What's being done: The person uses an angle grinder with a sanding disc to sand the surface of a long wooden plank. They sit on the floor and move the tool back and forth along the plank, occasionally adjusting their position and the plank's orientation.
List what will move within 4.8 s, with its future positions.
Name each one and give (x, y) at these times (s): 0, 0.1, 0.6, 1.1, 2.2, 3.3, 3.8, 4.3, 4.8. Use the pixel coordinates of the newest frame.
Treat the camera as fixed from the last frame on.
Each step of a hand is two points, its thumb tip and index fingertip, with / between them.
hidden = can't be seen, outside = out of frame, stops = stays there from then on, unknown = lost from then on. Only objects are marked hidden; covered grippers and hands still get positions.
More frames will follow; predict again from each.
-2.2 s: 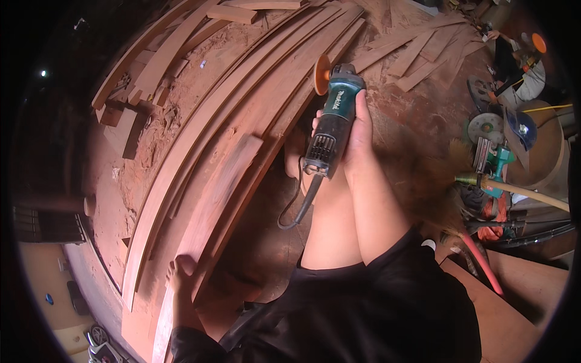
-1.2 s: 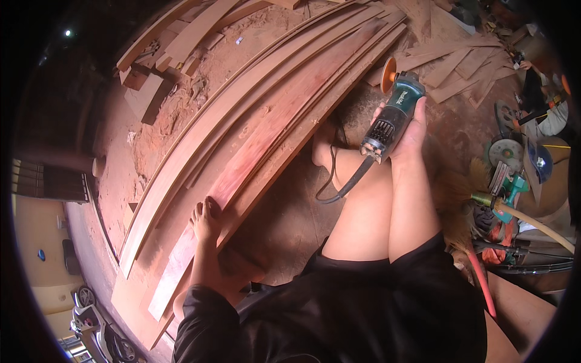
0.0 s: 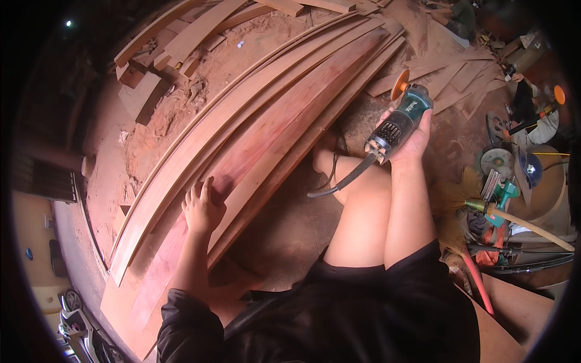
teal angle grinder with orange disc: (400, 122) (402, 123) (409, 123) (407, 124) (405, 124) (383, 112) (392, 116) (398, 114) (399, 117)
long reddish wooden plank: (243, 152) (241, 147) (226, 108) (232, 122) (183, 148) stops
long pale wooden plank: (274, 151) (274, 151) (274, 151) (274, 151) (264, 156) (229, 174) (227, 176) (215, 192) (217, 189)
left hand: (216, 202)/(209, 177) (215, 190)/(207, 166) (208, 141)/(200, 122) (213, 152)/(206, 134) (225, 227)/(201, 213) (187, 213)/(185, 220) (185, 214)/(185, 222) (183, 217)/(184, 222) (189, 217)/(186, 217)
right hand: (431, 112)/(395, 105) (433, 112)/(398, 106) (438, 112)/(405, 105) (437, 112)/(404, 107) (431, 112)/(400, 106) (418, 106)/(378, 92) (426, 109)/(390, 95) (433, 108)/(394, 94) (431, 112)/(395, 100)

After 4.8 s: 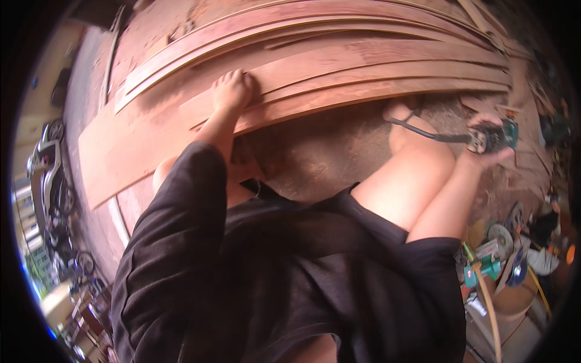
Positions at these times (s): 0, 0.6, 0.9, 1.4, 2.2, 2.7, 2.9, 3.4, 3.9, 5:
teal angle grinder with orange disc: (493, 136) (481, 129) (484, 129) (485, 133) (491, 138) (500, 143) (499, 136) stops
long pale wooden plank: (327, 62) (371, 57) (368, 55) (366, 69) (342, 71) (269, 96) (272, 97) (272, 95) (289, 82) (252, 99)
left hand: (247, 77)/(241, 75) (238, 81)/(232, 81) (238, 79)/(233, 77) (243, 115)/(238, 100) (213, 123)/(207, 89) (194, 120)/(181, 108) (281, 119)/(255, 93) (289, 108)/(274, 85) (268, 103)/(262, 93) (284, 132)/(265, 107)

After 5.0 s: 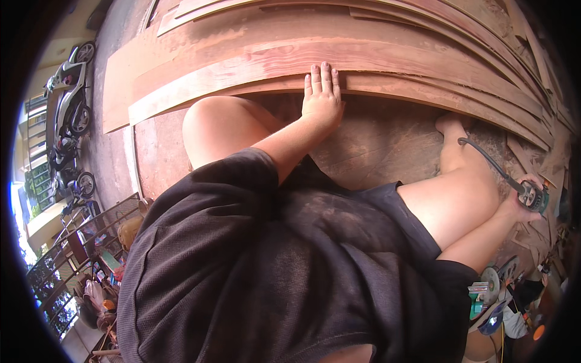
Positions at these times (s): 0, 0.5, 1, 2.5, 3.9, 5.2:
teal angle grinder with orange disc: (533, 196) (526, 199) (522, 203) (529, 198) (412, 99) (358, 89)
long pale wooden plank: (327, 56) (363, 54) (391, 53) (411, 75) (446, 74) (446, 74)
left hand: (343, 101)/(333, 69) (354, 81)/(341, 50) (368, 70)/(365, 37) (451, 114)/(450, 92) (357, 81)/(345, 79) (354, 57)/(360, 77)
right hand: (540, 221)/(543, 191) (536, 223)/(541, 196) (526, 226)/(535, 199) (539, 218)/(540, 191) (413, 79)/(408, 84) (350, 64)/(348, 73)

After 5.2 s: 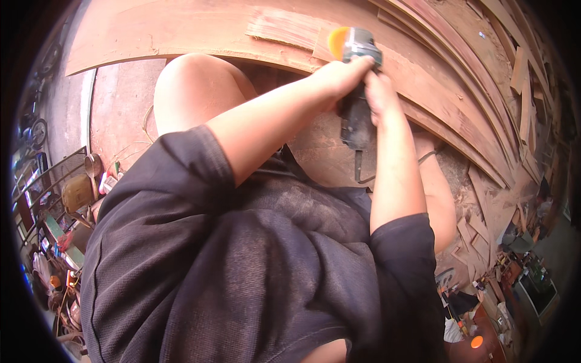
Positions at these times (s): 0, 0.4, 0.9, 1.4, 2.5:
teal angle grinder with orange disc: (359, 89) (374, 93) (350, 83) (395, 104) (406, 123)
left hand: (371, 60)/(362, 77) (387, 64)/(371, 82) (361, 51)/(346, 67) (413, 80)/(390, 90) (428, 104)/(406, 108)
right hand: (359, 63)/(350, 69) (376, 68)/(364, 75) (349, 56)/(342, 64) (402, 76)/(386, 80) (414, 99)/(400, 100)

